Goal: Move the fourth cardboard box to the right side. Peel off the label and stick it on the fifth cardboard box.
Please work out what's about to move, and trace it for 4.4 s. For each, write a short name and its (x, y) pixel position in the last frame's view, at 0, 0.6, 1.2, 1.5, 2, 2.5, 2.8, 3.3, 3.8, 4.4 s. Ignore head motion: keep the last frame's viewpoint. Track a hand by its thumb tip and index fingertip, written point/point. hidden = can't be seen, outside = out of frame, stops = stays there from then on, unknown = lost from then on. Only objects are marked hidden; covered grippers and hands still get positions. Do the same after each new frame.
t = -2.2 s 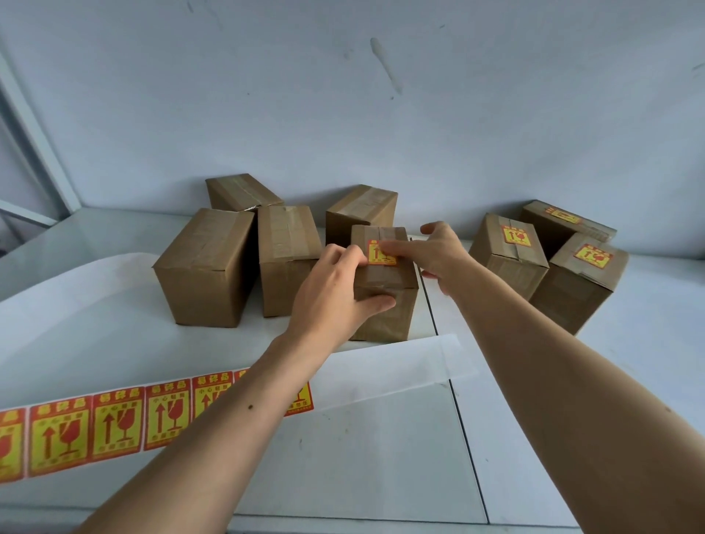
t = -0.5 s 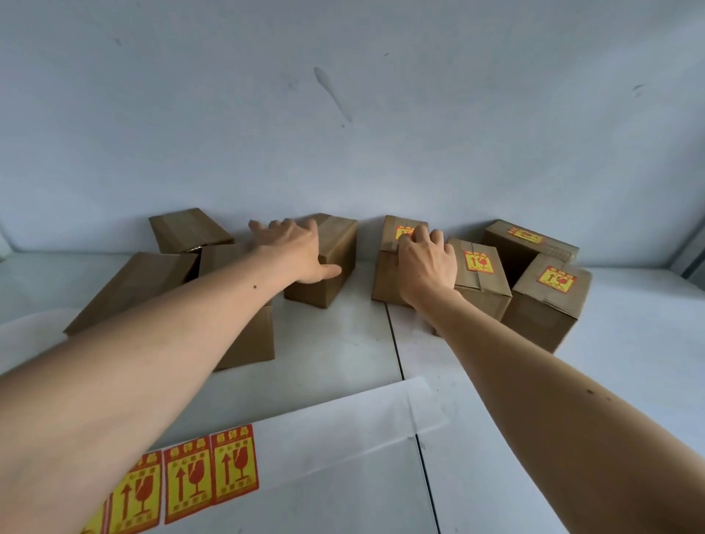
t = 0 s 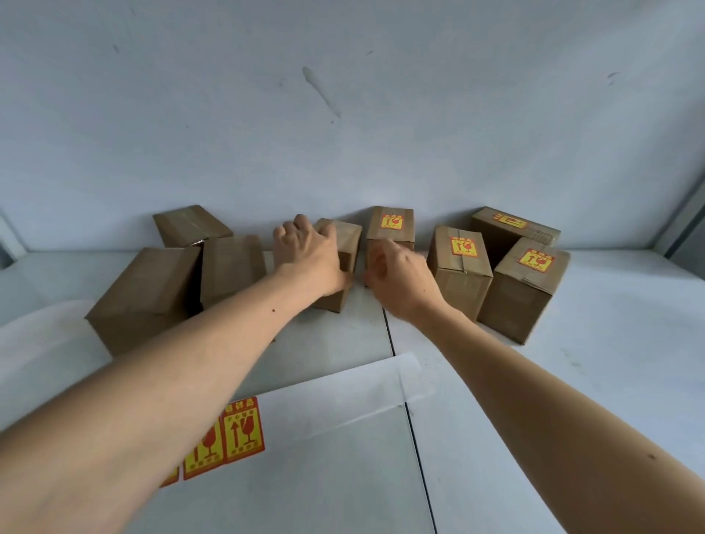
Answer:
small cardboard box: (336, 262) (323, 306) stops
strip of fragile labels: (206, 446) (206, 446) (174, 454) (201, 454) (198, 442) (206, 443) (99, 470) stops
red and yellow fragile label: (242, 428) (242, 428) (249, 427) (282, 418) (314, 395) (340, 312) (348, 260) (333, 262) (331, 265) (331, 269)
red and yellow fragile label: (204, 449) (208, 444) (212, 439) (247, 431) (281, 403) stops
red and yellow fragile label: hidden hidden hidden (194, 464) (234, 434) (239, 432) stops
left hand: (358, 274)/(321, 233) (309, 357)/(284, 302) (260, 447)/(267, 403) (295, 430)/(298, 365) (278, 409)/(285, 355) (284, 401)/(290, 357) (327, 326)/(305, 296) (329, 312)/(322, 286) (331, 312)/(323, 287) (329, 315)/(323, 292)
right hand: (373, 265)/(374, 258) (375, 329)/(366, 322) (288, 422)/(287, 399) (286, 397)/(288, 382) (322, 369)/(326, 372) (362, 300)/(363, 304) (353, 258)/(360, 254) (335, 261)/(348, 257) (330, 263)/(344, 252) (329, 259)/(345, 247)

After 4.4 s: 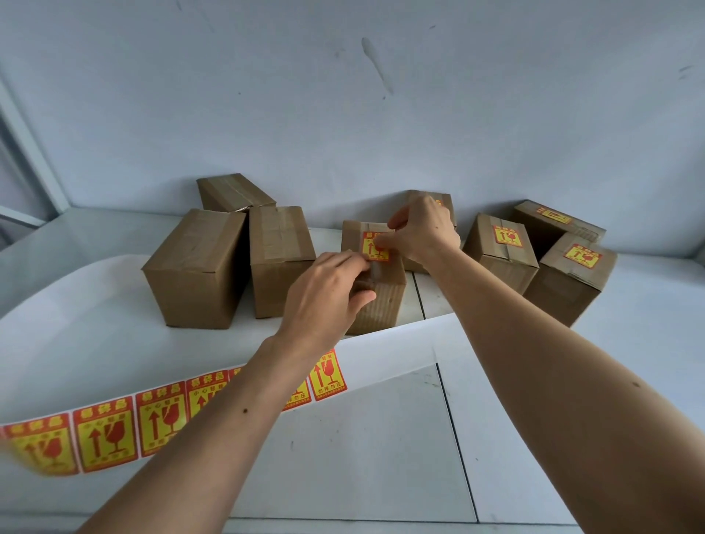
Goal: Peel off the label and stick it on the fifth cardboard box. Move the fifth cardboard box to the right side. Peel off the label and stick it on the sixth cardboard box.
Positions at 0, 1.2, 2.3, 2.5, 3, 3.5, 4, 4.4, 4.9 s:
small cardboard box: (377, 277) (380, 278) (376, 239) (370, 224) (369, 217) stops
small cardboard box: (281, 259) (281, 259) (281, 249) (280, 254) (290, 256) (349, 279) (344, 282) stops
strip of fragile labels: (162, 416) (162, 416) (162, 416) (162, 416) (162, 416) (162, 416) (216, 415) (212, 415) (219, 408)
red and yellow fragile label: (376, 246) (376, 245) (387, 214) (383, 202) stops
left hand: (375, 290)/(370, 266) (372, 293)/(365, 268) (312, 276)/(308, 245) (305, 282)/(285, 226) (294, 280)/(276, 226) (345, 297)/(336, 246) (310, 390)/(309, 349) (313, 379)/(319, 364) (314, 370)/(324, 348)
right hand: (374, 236)/(390, 225) (358, 245)/(397, 236) (388, 238)/(396, 227) (394, 227)/(394, 218) (329, 263)/(322, 236) (371, 297)/(377, 255) (365, 315)/(399, 281) (338, 356)/(342, 338) (334, 353)/(341, 350)

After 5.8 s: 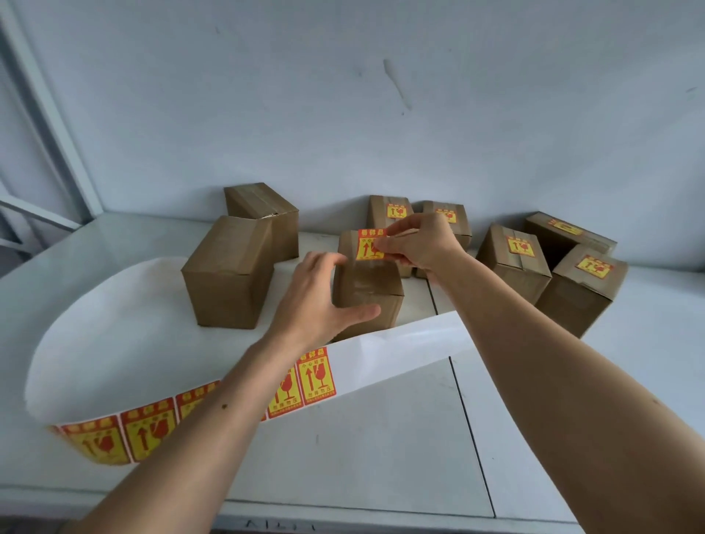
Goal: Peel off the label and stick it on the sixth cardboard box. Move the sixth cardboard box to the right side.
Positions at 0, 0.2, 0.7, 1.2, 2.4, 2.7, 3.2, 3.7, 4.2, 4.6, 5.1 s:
small cardboard box: (370, 283) (368, 283) (367, 282) (369, 282) (367, 283) (366, 283) (353, 280) (337, 236) (343, 221) stops
small cardboard box: (229, 271) (229, 271) (229, 271) (229, 271) (229, 271) (229, 271) (229, 271) (211, 259) (229, 267) (234, 281) (348, 290)
red and yellow fragile label: (371, 244) (368, 247) (367, 256) (368, 259) (365, 259) (365, 258) (350, 252) (346, 211) stops
left hand: (382, 305)/(350, 260) (371, 296)/(348, 264) (368, 296)/(349, 265) (370, 297)/(350, 267) (369, 298)/(346, 267) (367, 297)/(345, 266) (348, 296)/(334, 259) (299, 277)/(275, 235) (240, 311)/(209, 232) (245, 311)/(216, 277) (341, 325)/(330, 281)
right hand: (372, 240)/(384, 234) (366, 242)/(382, 232) (364, 249)/(381, 231) (359, 240)/(389, 225) (367, 256)/(391, 250) (367, 247)/(390, 243) (362, 296)/(358, 264) (349, 235)/(352, 225) (282, 272)/(282, 238) (250, 309)/(273, 256) (349, 309)/(377, 266)

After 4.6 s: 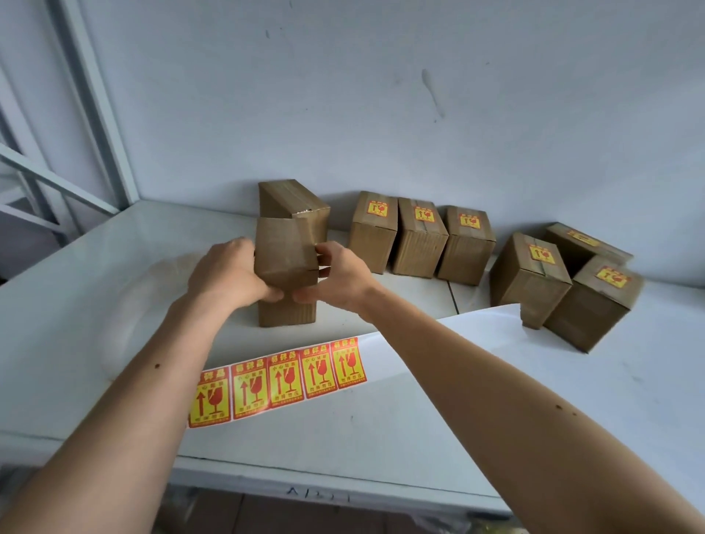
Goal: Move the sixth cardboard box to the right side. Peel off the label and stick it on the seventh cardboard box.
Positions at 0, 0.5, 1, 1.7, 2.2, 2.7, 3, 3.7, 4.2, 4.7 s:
small cardboard box: (286, 270) (393, 283) (423, 283) (423, 283) (423, 283) (413, 277) (410, 276) (410, 278) (406, 277) (402, 278)
strip of fragile labels: (250, 386) (250, 386) (305, 385) (340, 364) (326, 367) (301, 372) stops
red and yellow fragile label: (348, 362) (348, 362) (353, 364) (391, 344) (414, 296) (403, 250) (398, 250) (395, 253) (392, 258) (390, 256)
red and yellow fragile label: (318, 370) (318, 370) (320, 375) (359, 353) (352, 358) stops
left hand: (287, 299)/(259, 266) (374, 318)/(364, 276) (345, 379)/(350, 344) (377, 348)/(389, 324) (368, 355)/(377, 328) (393, 291)/(369, 246) (393, 289)/(380, 257) (393, 290)/(393, 257) (390, 289)/(386, 259) (387, 290)/(376, 262)
right hand: (291, 297)/(311, 249) (383, 303)/(409, 265) (413, 316)/(426, 290) (393, 338)/(399, 324) (430, 288)/(431, 292) (408, 244)/(415, 245) (402, 244)/(407, 245) (391, 247)/(402, 239) (378, 236)/(417, 225) (385, 261)/(411, 261)

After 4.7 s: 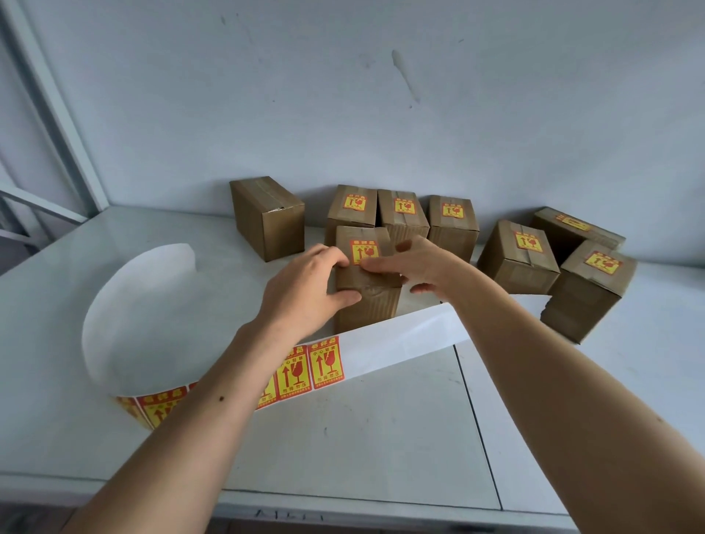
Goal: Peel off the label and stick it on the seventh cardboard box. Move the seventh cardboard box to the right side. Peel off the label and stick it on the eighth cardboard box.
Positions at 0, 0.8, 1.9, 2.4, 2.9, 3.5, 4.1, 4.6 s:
small cardboard box: (368, 279) (365, 280) (303, 279) (292, 267) (286, 229) (293, 220) stops
small cardboard box: (268, 217) (268, 217) (253, 213) (236, 230) (232, 268) (293, 293) (343, 282) (343, 282)
strip of fragile labels: (270, 385) (270, 385) (270, 385) (270, 385) (270, 385) (270, 385) (270, 385) (295, 380)
red and yellow fragile label: (366, 252) (363, 253) (307, 251) (297, 240) (289, 205) (294, 203) stops
left hand: (361, 290)/(349, 260) (353, 290)/(344, 265) (268, 213)/(266, 182) (231, 239)/(268, 219) (244, 285)/(269, 254) (293, 321)/(345, 292) (339, 294)/(335, 253) (319, 375)/(325, 346)
right hand: (359, 259)/(390, 256) (360, 271)/(372, 245) (321, 293)/(313, 243) (298, 278)/(305, 235) (305, 239)/(313, 219) (324, 265)/(319, 273) (384, 272)/(384, 270) (338, 344)/(349, 331)

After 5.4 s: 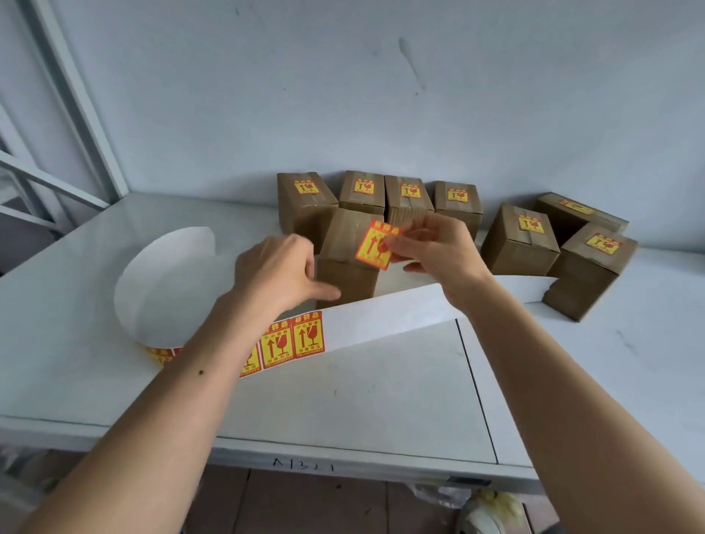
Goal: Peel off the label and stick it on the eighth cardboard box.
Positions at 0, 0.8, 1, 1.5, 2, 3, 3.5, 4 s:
small cardboard box: (348, 257) (351, 257) (352, 257) (351, 257) (352, 256) (362, 257) (364, 252) (366, 249)
red and yellow fragile label: (378, 244) (355, 225) (354, 228) (355, 235) (355, 235) (362, 234) (364, 229) (366, 223)
left hand: (342, 288)/(310, 276) (363, 273)/(334, 243) (363, 273)/(334, 240) (361, 276)/(345, 241) (361, 274)/(343, 237) (357, 276)/(348, 239) (356, 269)/(347, 235) (343, 265)/(348, 229)
right hand: (388, 238)/(397, 237) (355, 222)/(369, 205) (352, 228)/(365, 203) (351, 210)/(382, 199) (353, 214)/(388, 211) (364, 225)/(394, 222) (360, 264)/(385, 225) (363, 256)/(387, 223)

